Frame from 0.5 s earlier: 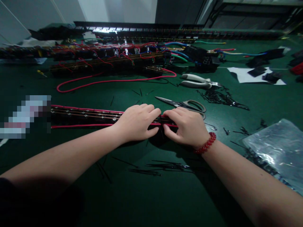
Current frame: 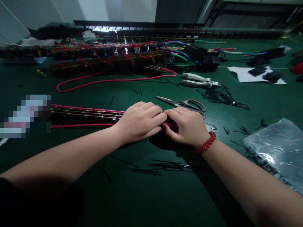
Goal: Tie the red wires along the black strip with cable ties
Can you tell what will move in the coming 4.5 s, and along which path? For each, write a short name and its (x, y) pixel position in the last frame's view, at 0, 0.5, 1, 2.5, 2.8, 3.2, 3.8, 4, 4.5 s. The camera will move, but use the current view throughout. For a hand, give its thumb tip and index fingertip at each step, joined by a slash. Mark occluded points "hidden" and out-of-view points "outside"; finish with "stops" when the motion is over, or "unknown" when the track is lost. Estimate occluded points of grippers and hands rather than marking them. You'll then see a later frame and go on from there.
left hand: (161, 126)/(161, 119) (161, 128)/(159, 127) (162, 128)/(159, 125) (165, 130)/(155, 132) (164, 127)/(156, 130) (164, 127)/(156, 129) (162, 131)/(154, 134) (163, 132)/(154, 134) (164, 129)/(155, 133)

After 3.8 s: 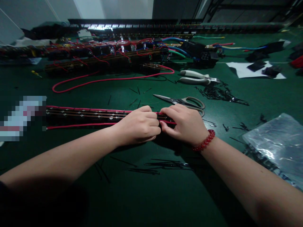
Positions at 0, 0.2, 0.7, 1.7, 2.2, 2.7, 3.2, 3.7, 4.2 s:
left hand: (160, 130)/(152, 133) (161, 130)/(152, 132) (162, 127)/(153, 132) (161, 132)/(156, 132) (157, 117)/(154, 115) (139, 123)/(141, 111) (133, 122)/(134, 116) stops

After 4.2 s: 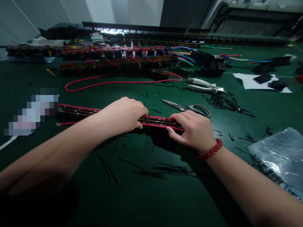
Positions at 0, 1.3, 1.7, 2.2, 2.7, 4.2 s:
left hand: (141, 125)/(144, 119) (155, 130)/(156, 122) (154, 129)/(154, 122) (144, 127)/(146, 121) stops
right hand: (167, 127)/(171, 121) (166, 130)/(166, 123) stops

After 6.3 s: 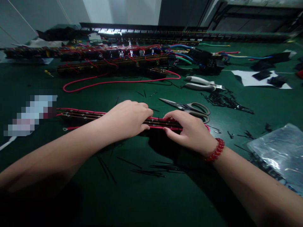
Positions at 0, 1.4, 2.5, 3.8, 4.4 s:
left hand: (150, 125)/(148, 119) (147, 126)/(146, 120) (160, 165)/(159, 160) (152, 153)/(151, 154) (146, 139)/(149, 139)

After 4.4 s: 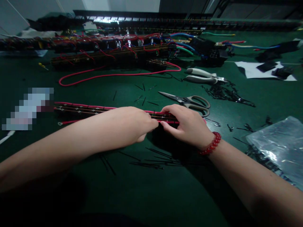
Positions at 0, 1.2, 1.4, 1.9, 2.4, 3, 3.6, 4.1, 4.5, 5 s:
black cable tie: (159, 121) (157, 112) (157, 112) (161, 113) (161, 113) (172, 112) (177, 112) (176, 110) (174, 109) (171, 112)
left hand: (145, 132)/(148, 132) (143, 117)/(143, 118) (142, 118)/(143, 118) (147, 123)/(146, 123) (146, 122)/(148, 121) (149, 122)/(150, 112) (147, 120)/(148, 114) (149, 123)/(151, 115) stops
right hand: (162, 122)/(161, 115) (164, 120)/(161, 121) (166, 118)/(162, 119) (165, 115)/(165, 115) (166, 114)/(166, 113) (172, 108)/(174, 108) (176, 106)/(180, 106) (176, 105)/(180, 105) (174, 104)/(179, 105) (172, 106)/(176, 106)

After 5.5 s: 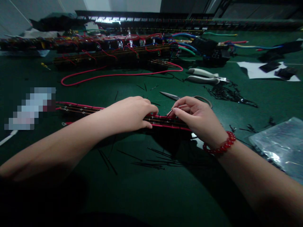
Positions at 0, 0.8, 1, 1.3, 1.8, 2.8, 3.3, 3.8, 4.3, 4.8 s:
black cable tie: (169, 114) (165, 117) (164, 117) (164, 117) (165, 118) (164, 122) (165, 121) stops
left hand: (152, 125)/(155, 116) (153, 124)/(154, 117) (153, 125)/(152, 117) (155, 126)/(154, 115) (157, 127)/(157, 115) (162, 133)/(157, 116) (164, 129)/(162, 117) (163, 125)/(162, 125) stops
right hand: (171, 110)/(173, 110) (168, 115)/(165, 116) (168, 115)/(165, 117) (169, 115)/(164, 116) (169, 116)/(165, 117) (169, 116)/(165, 117) (168, 116)/(165, 118) stops

